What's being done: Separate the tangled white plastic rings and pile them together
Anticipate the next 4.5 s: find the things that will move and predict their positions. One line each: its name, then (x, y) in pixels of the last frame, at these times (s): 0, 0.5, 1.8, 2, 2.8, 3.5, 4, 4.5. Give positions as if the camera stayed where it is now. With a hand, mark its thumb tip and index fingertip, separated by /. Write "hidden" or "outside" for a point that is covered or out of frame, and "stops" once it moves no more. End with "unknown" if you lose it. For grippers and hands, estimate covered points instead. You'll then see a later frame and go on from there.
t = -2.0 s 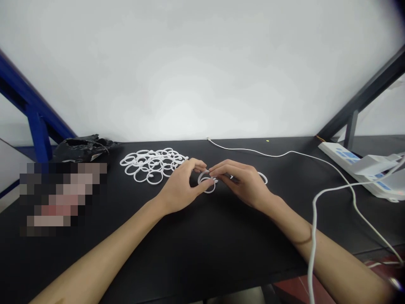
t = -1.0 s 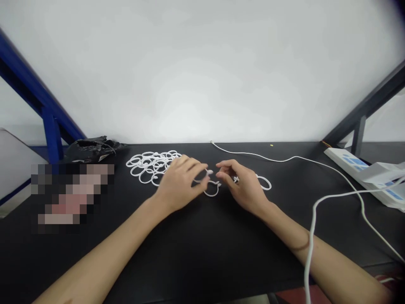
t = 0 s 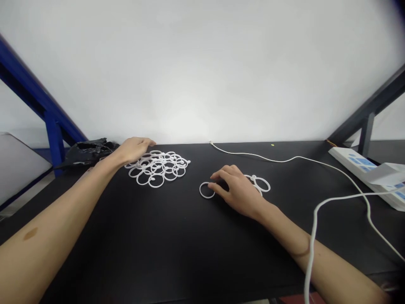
white plastic ring: (207, 190) (206, 192) (140, 169) (136, 170) (131, 161) stops
white plastic ring: hidden hidden (235, 189) (235, 189) (236, 188) (201, 192) (198, 194) (150, 175)
left hand: (151, 141)/(156, 146) (210, 199)/(205, 178) (149, 169)/(146, 160) (140, 171)/(140, 163) (137, 161)/(138, 153) (195, 189)/(198, 188) (200, 204)/(205, 183) (162, 175)/(158, 165)
right hand: (210, 184)/(212, 181) (209, 197)/(212, 187) (221, 168)/(220, 164) (224, 168)/(224, 165) (236, 175)/(236, 174) (205, 189)/(214, 189) (202, 191)/(206, 196) (226, 170)/(234, 169)

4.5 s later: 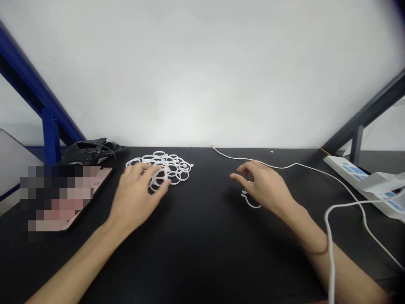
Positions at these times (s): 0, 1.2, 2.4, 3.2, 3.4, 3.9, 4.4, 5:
white plastic ring: (157, 178) (146, 184) stops
white plastic ring: (252, 199) (202, 199) (200, 209) (154, 178) (155, 177) hidden hidden hidden
white plastic ring: (268, 191) (268, 191) (268, 191) (242, 173) (241, 175) (208, 191) (205, 205) (201, 202)
left hand: (168, 179)/(164, 168) (205, 214)/(203, 191) (204, 215)/(205, 199) (172, 186)/(167, 173) (172, 186)/(167, 171) (196, 205)/(195, 182) (203, 212)/(203, 198) (200, 207)/(201, 189)
right hand: (232, 176)/(239, 174) (208, 207)/(199, 194) (209, 206)/(204, 209) (235, 176)/(239, 174) (237, 175)/(240, 178) (208, 201)/(211, 195) (204, 208)/(203, 201) (206, 201)/(206, 198)

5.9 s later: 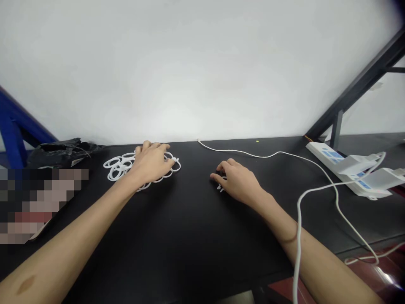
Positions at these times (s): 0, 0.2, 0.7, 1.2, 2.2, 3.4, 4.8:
white plastic ring: (225, 184) (225, 184) (210, 191) (193, 191) (193, 195) (147, 161) hidden
left hand: (171, 157)/(170, 149) (163, 159)/(165, 153) (192, 195)/(198, 187) (190, 191)/(190, 188) (180, 187)/(188, 195) (158, 157)/(159, 156) (172, 166)/(170, 156)
right hand: (213, 174)/(219, 173) (215, 177)/(219, 176) (214, 184)/(209, 185) (201, 185)/(196, 182) (190, 208)/(187, 194) (194, 193)/(193, 179) (207, 179)/(208, 171)

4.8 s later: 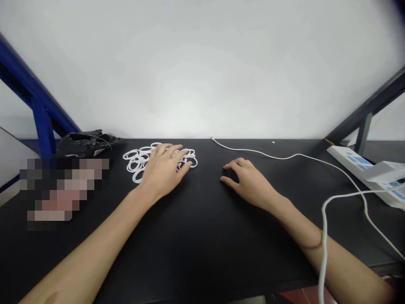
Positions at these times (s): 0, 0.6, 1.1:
left hand: (190, 162)/(187, 152) (183, 162)/(171, 149) (189, 162)/(183, 150)

